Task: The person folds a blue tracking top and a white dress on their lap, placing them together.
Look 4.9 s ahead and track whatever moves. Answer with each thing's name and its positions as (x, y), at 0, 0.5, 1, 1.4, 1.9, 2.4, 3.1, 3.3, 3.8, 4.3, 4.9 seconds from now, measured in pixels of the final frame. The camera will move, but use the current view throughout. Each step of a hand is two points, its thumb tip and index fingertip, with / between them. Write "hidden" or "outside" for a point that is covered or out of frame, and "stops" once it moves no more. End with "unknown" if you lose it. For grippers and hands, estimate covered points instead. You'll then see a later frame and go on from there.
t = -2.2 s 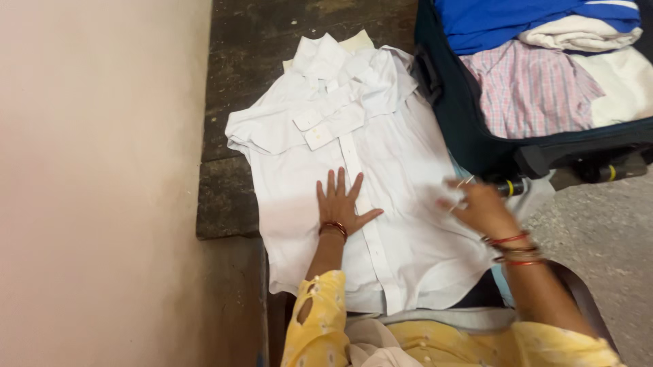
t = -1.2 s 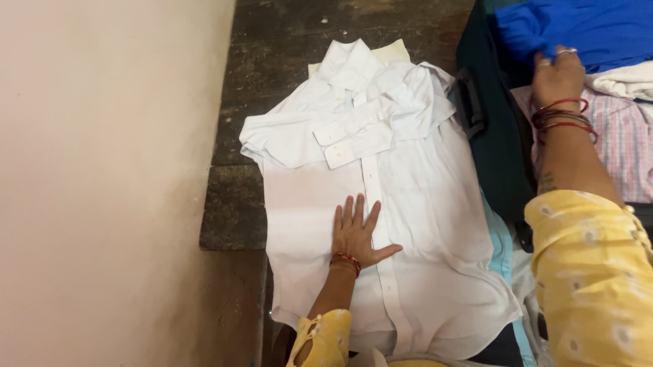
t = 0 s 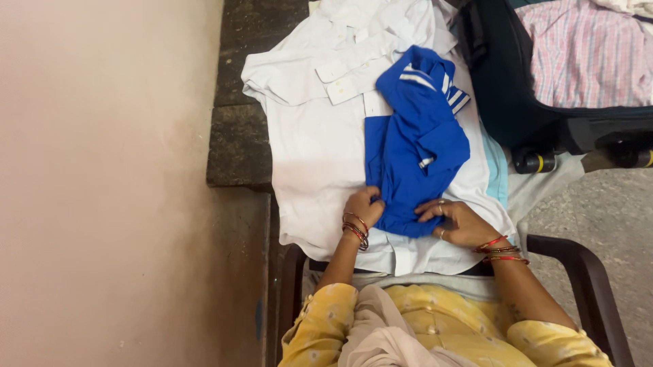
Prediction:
blue track top with white stripes: (416, 148) (414, 151) (408, 167) (397, 174) (395, 177) (421, 177) (398, 153) (403, 154) (388, 162) (395, 193) (400, 181)
left hand: (381, 201)/(379, 193) (382, 186)/(377, 186) (360, 176)/(358, 171) (354, 175)/(358, 171) (340, 191)/(341, 177) (322, 174)/(315, 155) (380, 202)/(373, 196) (310, 185)/(312, 191) (364, 169)/(361, 160) (411, 234)/(424, 217) (343, 152)/(335, 139)
right hand: (437, 234)/(423, 224) (433, 154)/(434, 138) (410, 264)/(403, 252) (425, 151)/(424, 152) (448, 147)/(442, 144) (523, 119)/(518, 115) (449, 169)/(471, 150) (497, 149)/(500, 140) (424, 197)/(419, 185) (406, 167)/(419, 122) (521, 142)/(512, 145)

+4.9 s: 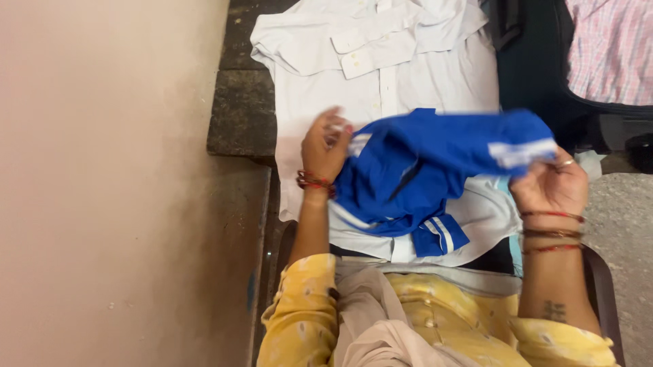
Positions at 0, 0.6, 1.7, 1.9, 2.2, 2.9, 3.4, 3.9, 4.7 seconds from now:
blue track top with white stripes: (418, 171) (424, 166) (415, 155) (409, 159) (409, 158) (402, 96) (395, 112) (393, 117) (388, 112)
left hand: (360, 133)/(353, 118) (391, 146)/(385, 122) (341, 130)/(336, 125) (322, 128)/(316, 120) (362, 135)/(343, 140) (356, 34)/(307, 6) (384, 111)/(359, 89) (356, 144)/(321, 143) (350, 122)/(311, 122)
right hand: (554, 142)/(543, 144) (452, 153)/(461, 122) (491, 138)/(497, 126) (493, 140)/(504, 124) (456, 122)/(488, 94) (460, 58)/(488, 17) (414, 114)/(430, 89) (426, 107)/(457, 81) (432, 105)/(469, 82)

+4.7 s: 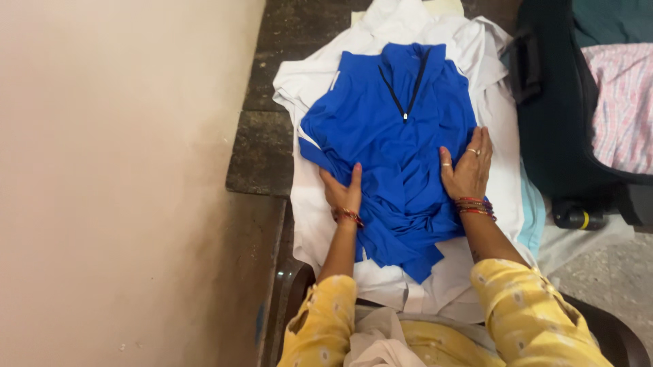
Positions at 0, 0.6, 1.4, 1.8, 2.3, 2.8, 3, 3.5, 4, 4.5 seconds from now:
blue track top with white stripes: (398, 155) (392, 161) (399, 164) (397, 166) (394, 171) (410, 178) (406, 179) (409, 182) (417, 177) (412, 113)
left hand: (360, 165)/(322, 162) (344, 182)/(306, 184) (358, 197)/(323, 188) (372, 217)/(367, 195) (377, 213)/(380, 210) (362, 212)/(351, 203) (358, 195)/(333, 192) (357, 143)/(321, 139) (341, 101)/(335, 101) (377, 117)/(335, 101)
right hand: (443, 149)/(479, 129) (436, 191)/(473, 152) (477, 231)/(475, 219) (423, 258)/(421, 241) (424, 225)/(426, 221) (494, 214)/(489, 208) (460, 233)/(474, 214) (450, 132)/(486, 115) (466, 94)/(473, 104) (433, 127)/(454, 93)

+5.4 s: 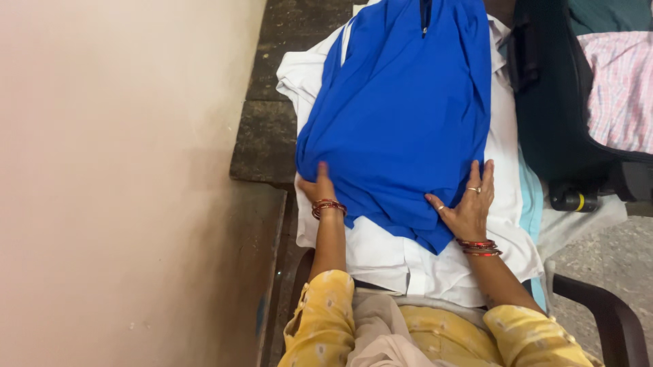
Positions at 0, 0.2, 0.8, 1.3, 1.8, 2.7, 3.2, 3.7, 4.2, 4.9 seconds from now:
blue track top with white stripes: (403, 117) (410, 121) (403, 116) (390, 104) (388, 100) (416, 126) (415, 130) (411, 151) (410, 150) (417, 142)
left hand: (322, 161)/(305, 169) (357, 178)/(347, 173) (405, 160)/(390, 154) (368, 137)/(376, 133) (388, 124)/(390, 112) (401, 185)/(366, 160) (353, 192)/(342, 177) (370, 217)/(347, 203) (329, 151)/(319, 139) (347, 55)/(330, 53)
right hand: (427, 197)/(475, 162) (431, 199)/(478, 167) (438, 174)/(442, 171) (447, 149)/(446, 145) (442, 118)/(439, 120) (459, 190)/(473, 161) (461, 230)/(469, 196) (474, 242)/(479, 228) (446, 157)/(473, 121) (450, 146)/(476, 118)

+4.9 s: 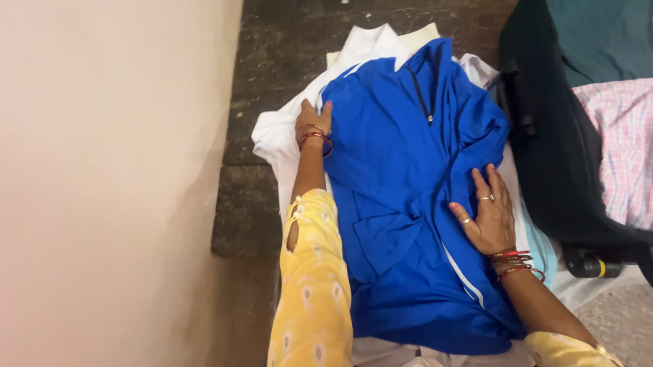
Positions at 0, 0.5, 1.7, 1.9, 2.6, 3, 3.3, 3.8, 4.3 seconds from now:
blue track top with white stripes: (413, 196) (403, 197) (413, 182) (414, 185) (405, 181) (405, 182) (404, 183) (403, 191) (409, 185)
left hand: (327, 104)/(309, 102) (320, 108)/(297, 93) (450, 57)/(404, 55) (427, 69)/(416, 65) (367, 61)/(365, 49) (368, 59)/(366, 58) (424, 80)/(398, 54) (418, 146)/(372, 106) (423, 141)/(373, 101)
right hand: (451, 205)/(476, 171) (442, 213)/(464, 176) (440, 210)/(463, 175) (440, 209)/(461, 176) (439, 209)/(462, 177) (441, 212)/(464, 181) (441, 210)/(464, 179) (442, 89)/(457, 78) (441, 39)/(444, 40)

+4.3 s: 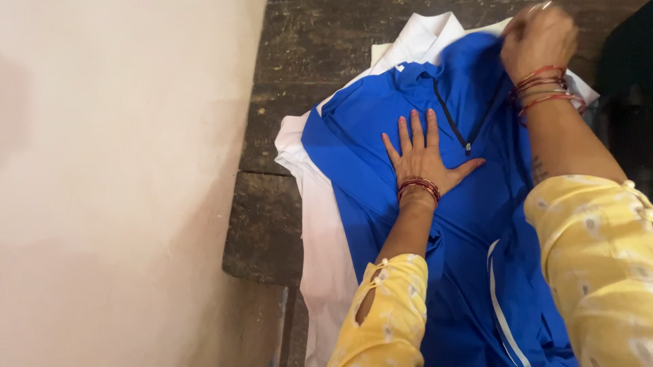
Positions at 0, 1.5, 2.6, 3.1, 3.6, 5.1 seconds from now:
blue track top with white stripes: (454, 209) (454, 201) (450, 220) (472, 233) (447, 223) (453, 224)
left hand: (483, 164)/(426, 107) (481, 163)/(430, 106) (451, 144)/(430, 108) (494, 231)/(479, 177) (494, 243)/(468, 187) (478, 224)/(472, 168)
right hand: (520, 30)/(524, 31) (490, 24)/(495, 23) (504, 225)/(572, 212) (622, 211)/(628, 201) (527, 121)/(539, 116) (507, 296)/(533, 285)

